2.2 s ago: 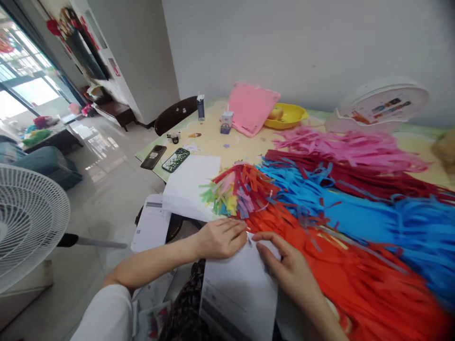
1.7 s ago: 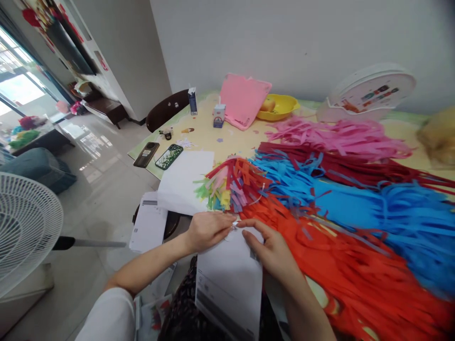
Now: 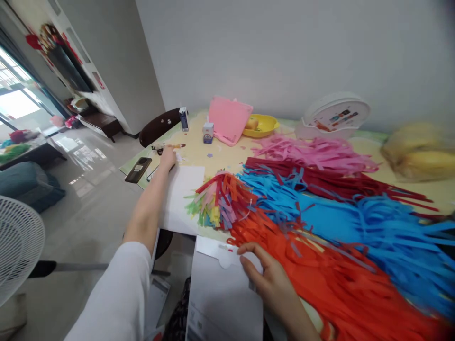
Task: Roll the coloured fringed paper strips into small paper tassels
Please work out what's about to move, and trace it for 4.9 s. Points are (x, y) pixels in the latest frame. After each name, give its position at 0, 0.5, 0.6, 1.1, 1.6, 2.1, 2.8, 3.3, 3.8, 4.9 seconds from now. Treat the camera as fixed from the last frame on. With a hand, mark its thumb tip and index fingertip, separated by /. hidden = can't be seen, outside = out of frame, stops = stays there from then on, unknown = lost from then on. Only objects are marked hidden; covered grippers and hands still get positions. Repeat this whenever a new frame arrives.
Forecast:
white package printed with tassels: (225, 299) (222, 287) (224, 289) (222, 293) (223, 295) (212, 270) (210, 279) (211, 268) (210, 271) (189, 282)
phone in green patterned case: (154, 173) (162, 168) (163, 168) (147, 174) (152, 172) stops
left hand: (175, 147)/(177, 147) (168, 176)/(162, 168) (167, 171)/(163, 165) (140, 173)/(155, 168) (159, 174)/(154, 169) (207, 220)/(209, 226) (217, 233)/(215, 241) (213, 229)/(215, 224) (214, 232)/(218, 231) (192, 253)/(192, 255)
right hand: (240, 256)/(238, 255) (237, 253)/(237, 255) (238, 254)/(238, 255) (240, 260)/(240, 260) (240, 262)/(241, 261) (240, 241)/(240, 231) (244, 261)/(238, 259) (239, 252)/(239, 239) (240, 257)/(237, 247) (203, 262)/(213, 277)

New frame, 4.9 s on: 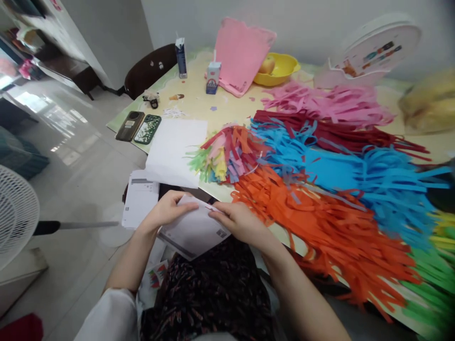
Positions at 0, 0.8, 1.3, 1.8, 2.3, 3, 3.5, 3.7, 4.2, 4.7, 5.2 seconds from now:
white package printed with tassels: (196, 229) (130, 209) (130, 198) (130, 199) (121, 197) (117, 195) (114, 194) (135, 196) (187, 201) (192, 199) (158, 139)
left hand: (198, 205)/(197, 207) (173, 197)/(171, 201) (173, 191)/(172, 193) (172, 189)/(172, 190) (164, 181)/(163, 181) (161, 180)/(160, 181) (158, 177)/(158, 178) (138, 174)/(143, 178) (169, 173)/(173, 167) (161, 174)/(162, 170) (125, 163)/(130, 156)
right hand: (209, 213)/(218, 224) (203, 180)/(196, 171) (201, 182)/(196, 173) (180, 173)/(173, 160) (168, 168)/(159, 158) (172, 156)/(164, 151) (173, 150)/(172, 140) (180, 147)/(188, 135) (193, 184)/(203, 163) (211, 190)/(226, 166) (174, 167)/(167, 141)

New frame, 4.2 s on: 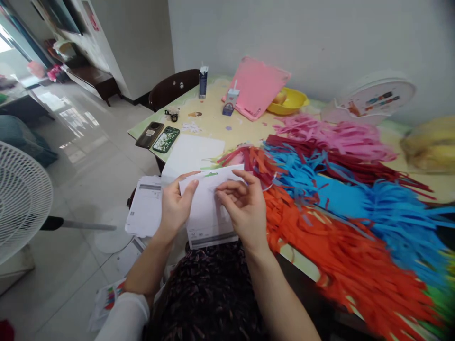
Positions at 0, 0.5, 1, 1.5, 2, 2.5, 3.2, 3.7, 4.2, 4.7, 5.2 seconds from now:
white package printed with tassels: (212, 208) (216, 207) (190, 148) (197, 156) (197, 153) (203, 154) (203, 154) (204, 155) (204, 157) (208, 163) (225, 273)
multicoloured paper tassel bunch: (249, 162) (249, 162) (249, 162) (242, 168) (243, 188) (233, 200) (221, 193) (223, 190) (225, 180) (234, 186) (245, 194)
left hand: (197, 180)/(199, 175) (191, 180)/(189, 176) (149, 166)/(152, 161) (204, 181)/(201, 168) (200, 179)/(204, 171) (202, 181)/(206, 170) (202, 179)/(208, 172) (204, 182)/(210, 175) (207, 183)/(210, 177) (212, 190)/(212, 181) (211, 262)/(221, 246)
right hand: (219, 193)/(232, 175) (234, 201)/(251, 180) (201, 175)/(197, 151) (239, 169)/(236, 157) (249, 195)/(238, 174) (239, 194)/(226, 183) (225, 191)/(215, 181) (226, 203)/(214, 191) (207, 186)/(201, 181) (212, 188)/(205, 181) (265, 279)/(272, 297)

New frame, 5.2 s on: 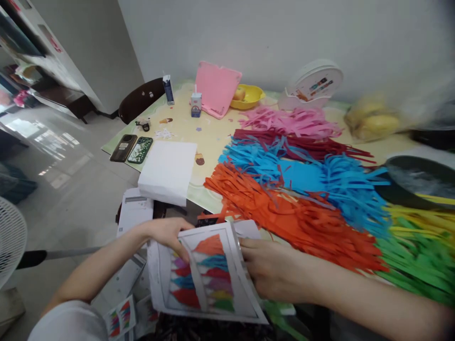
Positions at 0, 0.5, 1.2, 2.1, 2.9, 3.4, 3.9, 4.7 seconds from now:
white package printed with tassels: (203, 273) (220, 226) (223, 232) (224, 235) (226, 242) (225, 249) (227, 253) (227, 255)
multicoloured paper tassel bunch: (216, 192) (227, 200) (232, 215) (232, 211) hidden hidden hidden hidden
left hand: (187, 265)/(199, 247) (211, 244)/(203, 226) (218, 251)/(214, 235) (222, 244)/(219, 234) (218, 232)/(213, 226) (204, 216)/(199, 204) (202, 214)/(197, 214) (203, 217)/(210, 213)
right hand: (238, 270)/(247, 285) (224, 237)/(228, 219) (240, 223)/(242, 211) (228, 225)/(236, 212) (252, 209)/(255, 202) (252, 218)/(253, 215) (254, 221)/(257, 221) (254, 222)/(248, 222)

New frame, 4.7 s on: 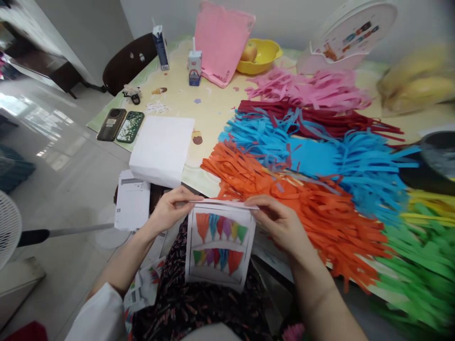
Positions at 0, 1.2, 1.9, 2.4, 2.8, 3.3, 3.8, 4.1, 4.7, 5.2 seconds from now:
white package printed with tassels: (219, 242) (224, 252) (225, 254) (224, 253) (220, 250) (181, 229) (150, 215) (151, 206) (156, 205) (156, 206)
left hand: (195, 203)/(203, 199) (207, 210)/(215, 208) (202, 217)/(215, 216) (198, 223)/(213, 217) (197, 218)/(207, 212) (175, 218)/(184, 211) (162, 195)/(167, 197) (169, 187)/(172, 190) stops
right hand: (250, 209)/(244, 208) (250, 216)/(242, 216) (252, 225)/(242, 227) (250, 232)/(242, 221) (236, 224)/(229, 216) (205, 215)/(194, 209) (180, 179)/(177, 177) (180, 170)/(178, 171) (181, 154)/(175, 150) (168, 159)/(163, 152)

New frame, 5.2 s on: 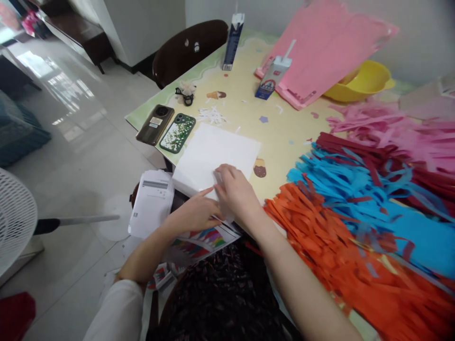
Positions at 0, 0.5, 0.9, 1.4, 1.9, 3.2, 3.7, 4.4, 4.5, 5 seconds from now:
white package printed with tassels: (199, 242) (197, 238) (196, 240) (196, 241) (196, 241) (197, 241) (195, 242) outside outside outside
glossy white sticker sheet: (215, 165) (226, 168) (231, 165) stops
left hand: (222, 223)/(224, 227) (215, 216)/(216, 218) (215, 215)/(217, 217) (215, 214)/(217, 216) (215, 213)/(218, 215) (216, 214)/(217, 213) (213, 213)/(214, 212) (335, 322)/(335, 313) (352, 340)/(350, 327) outside/(357, 335)
right hand: (222, 182)/(215, 171) (237, 179)/(229, 162) (207, 163)/(199, 155) (207, 161)/(199, 156) (204, 161)/(198, 156) (202, 162)/(196, 160) (251, 172)/(256, 153) outside outside outside

